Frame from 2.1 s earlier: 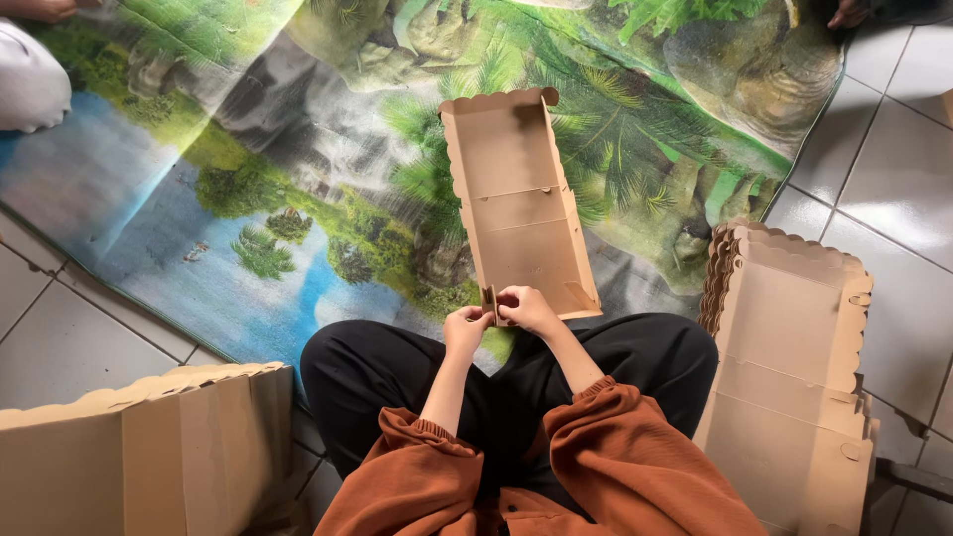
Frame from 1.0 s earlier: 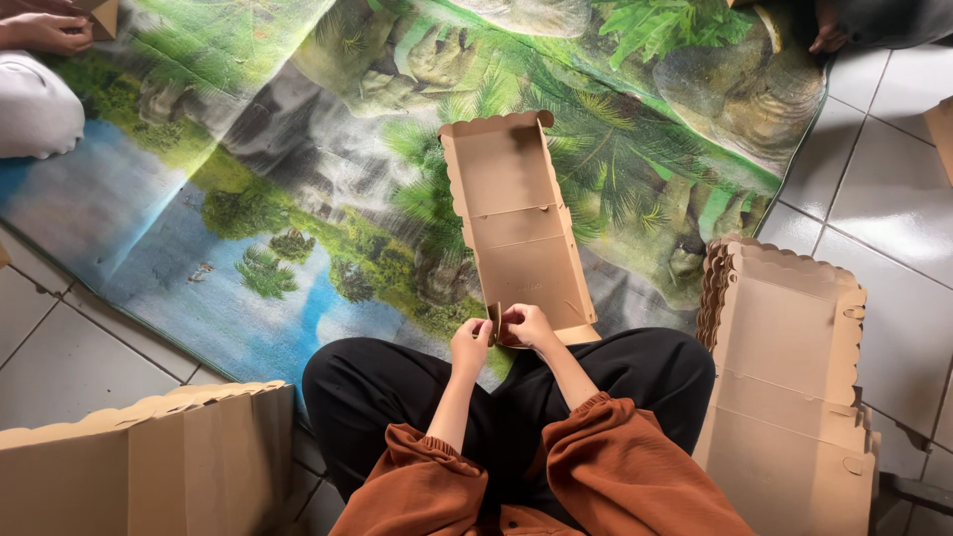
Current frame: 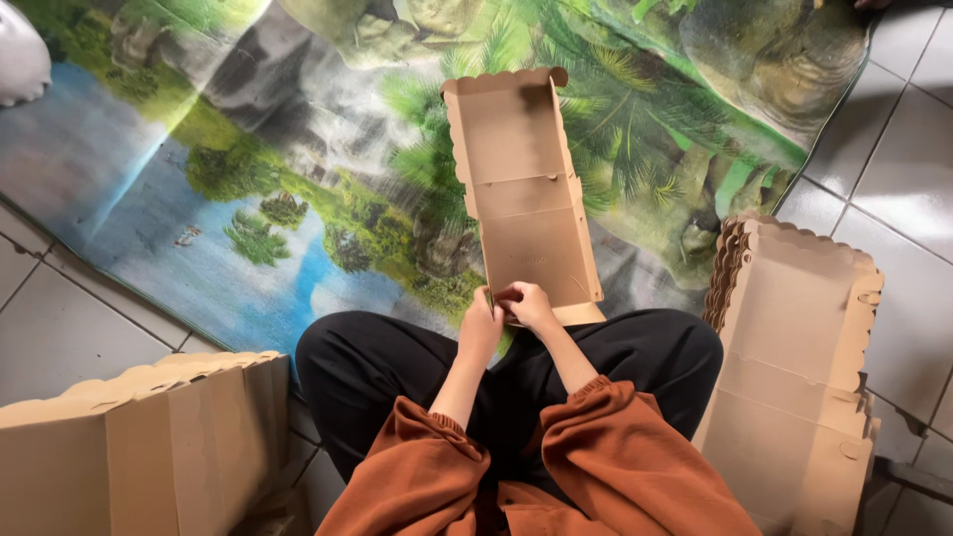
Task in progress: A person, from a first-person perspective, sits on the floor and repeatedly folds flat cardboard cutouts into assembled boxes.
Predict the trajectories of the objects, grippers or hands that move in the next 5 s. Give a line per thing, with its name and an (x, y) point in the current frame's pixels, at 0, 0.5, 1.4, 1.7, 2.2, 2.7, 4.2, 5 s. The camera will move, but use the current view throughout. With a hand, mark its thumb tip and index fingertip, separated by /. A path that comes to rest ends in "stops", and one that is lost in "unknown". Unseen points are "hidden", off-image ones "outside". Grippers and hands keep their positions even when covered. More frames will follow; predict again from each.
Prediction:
brown cardboard box with scalloped lid: (523, 198) (517, 203) (516, 202) (511, 201) (503, 205) (499, 199) stops
left hand: (496, 307)/(488, 291) (476, 310)/(477, 290) (468, 308)/(465, 296) (480, 292)/(467, 280) (544, 320)/(530, 325) (536, 304)/(533, 305) (534, 298)/(532, 300) (535, 308)/(532, 302)
right hand: (497, 306)/(494, 295) (577, 269)/(588, 250) (569, 297)/(583, 269) (557, 300)/(572, 269) (542, 303)/(552, 282) (538, 299)/(561, 276) (536, 298)/(548, 287) (533, 298)/(548, 286)

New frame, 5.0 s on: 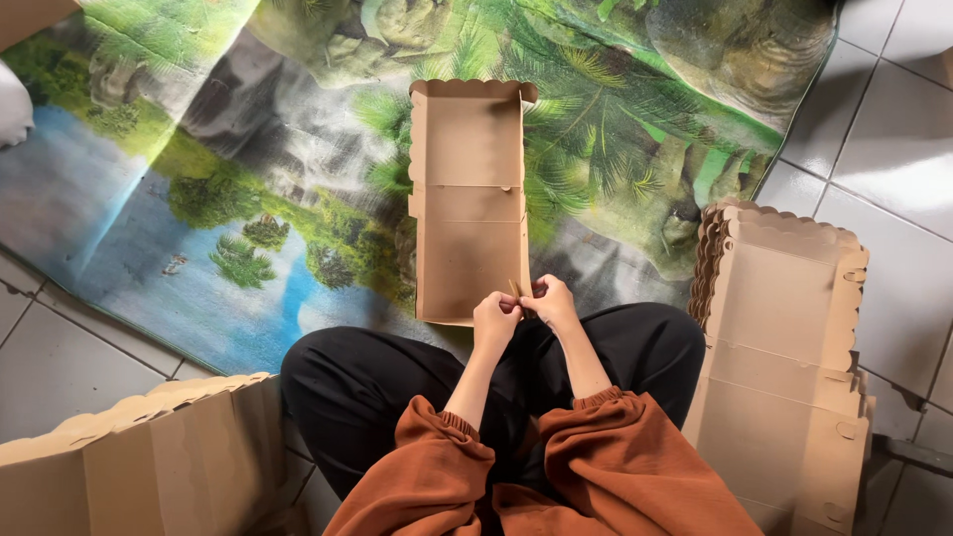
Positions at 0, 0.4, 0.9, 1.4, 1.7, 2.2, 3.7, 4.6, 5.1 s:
left hand: (519, 310)/(515, 304) (514, 307)/(513, 303) (515, 307)/(514, 303) (507, 306)/(509, 299) (508, 302)/(507, 294) (508, 302)/(508, 294) (511, 301)/(509, 294) (512, 292)/(512, 290) (511, 309)/(510, 295)

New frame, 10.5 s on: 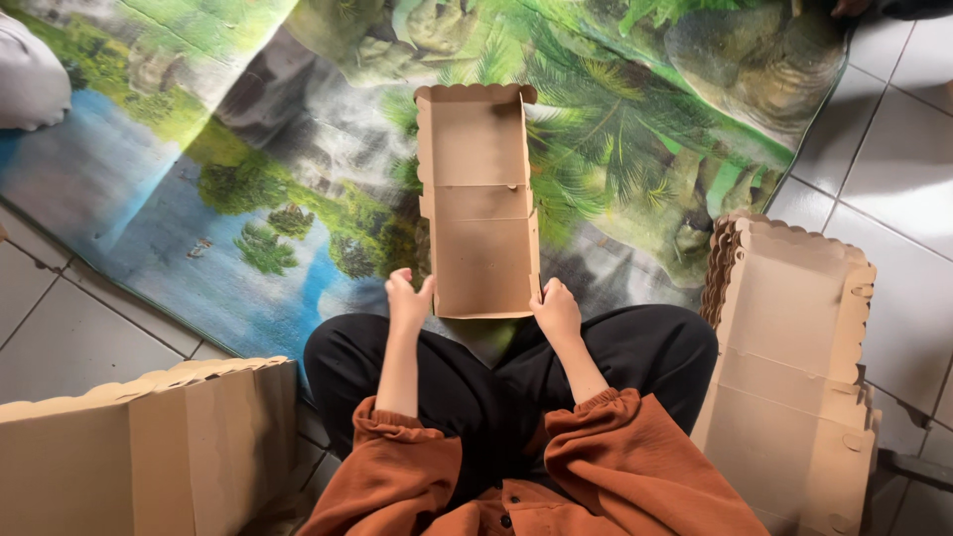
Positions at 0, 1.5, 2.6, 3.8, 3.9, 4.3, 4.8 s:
left hand: (433, 280)/(408, 274) (436, 303)/(437, 300) (449, 248)/(436, 251) (432, 243)/(438, 243) stops
right hand: (538, 298)/(546, 300) (546, 301)/(546, 309) (454, 214)/(449, 213) (450, 223)/(447, 212) (450, 225)/(447, 217) (450, 238)/(449, 233) (451, 242)/(453, 239)

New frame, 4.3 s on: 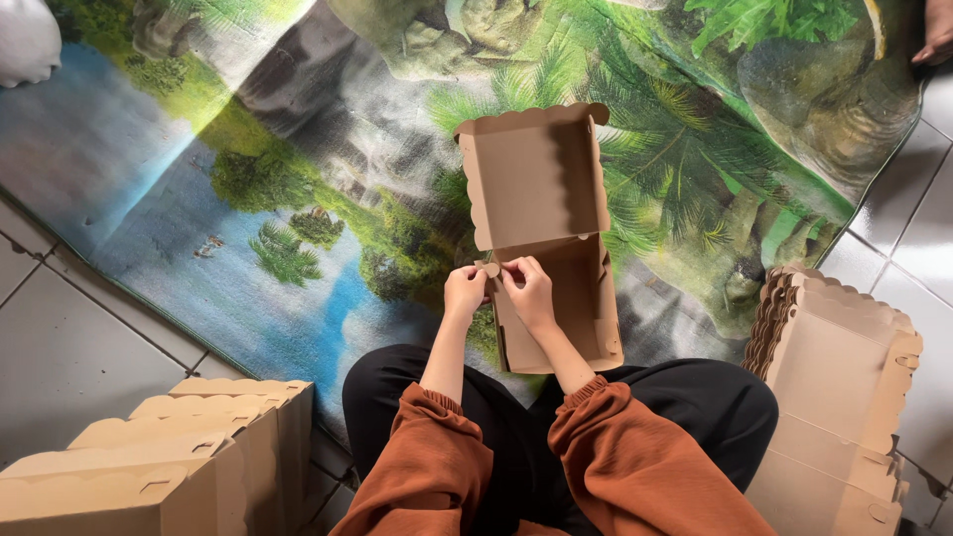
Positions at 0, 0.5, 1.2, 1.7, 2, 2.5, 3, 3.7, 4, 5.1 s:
left hand: (485, 271)/(487, 271) (486, 272)/(488, 271) (494, 273)/(491, 272) (494, 266)/(494, 269) (507, 264)/(490, 266) (500, 272)/(491, 273) (496, 277)/(489, 276) (492, 275)/(489, 273) (521, 282)/(480, 260) (595, 280)/(593, 279)
right hand: (504, 272)/(504, 267) (505, 277)/(506, 273) (501, 267)/(504, 269) (501, 264)/(501, 265) (499, 272)/(499, 266) (572, 281)/(562, 278) (628, 283)/(619, 278) (620, 288)/(611, 283) (612, 287)/(616, 287) (602, 275)/(603, 285)

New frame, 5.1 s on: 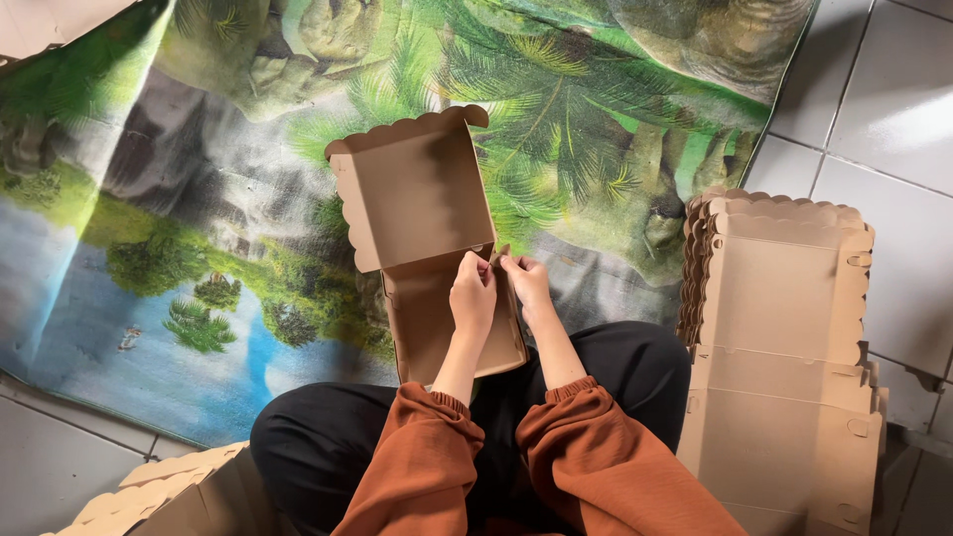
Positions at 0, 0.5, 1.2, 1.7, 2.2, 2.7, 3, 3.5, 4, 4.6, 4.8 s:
brown cardboard box with scalloped lid: (435, 256) (431, 261) (427, 262) (427, 263) (429, 267) (440, 264) (450, 254) stops
left hand: (487, 272)/(483, 273) (497, 280)/(492, 277) (487, 262)/(484, 261) (484, 262)/(485, 265) (456, 292)/(457, 287) (421, 345)/(390, 329) (421, 346)/(408, 331) (420, 355)/(416, 339) (419, 356)/(412, 333) stops
right hand: (503, 262)/(506, 271) (497, 263)/(498, 272) (496, 260)/(496, 263) (489, 263)/(497, 263) (496, 265)/(503, 269) (504, 264)/(508, 264) (510, 263)/(512, 264) (514, 264)/(515, 257) (515, 268)/(515, 260) (499, 232)/(505, 202) (510, 229)/(516, 216)

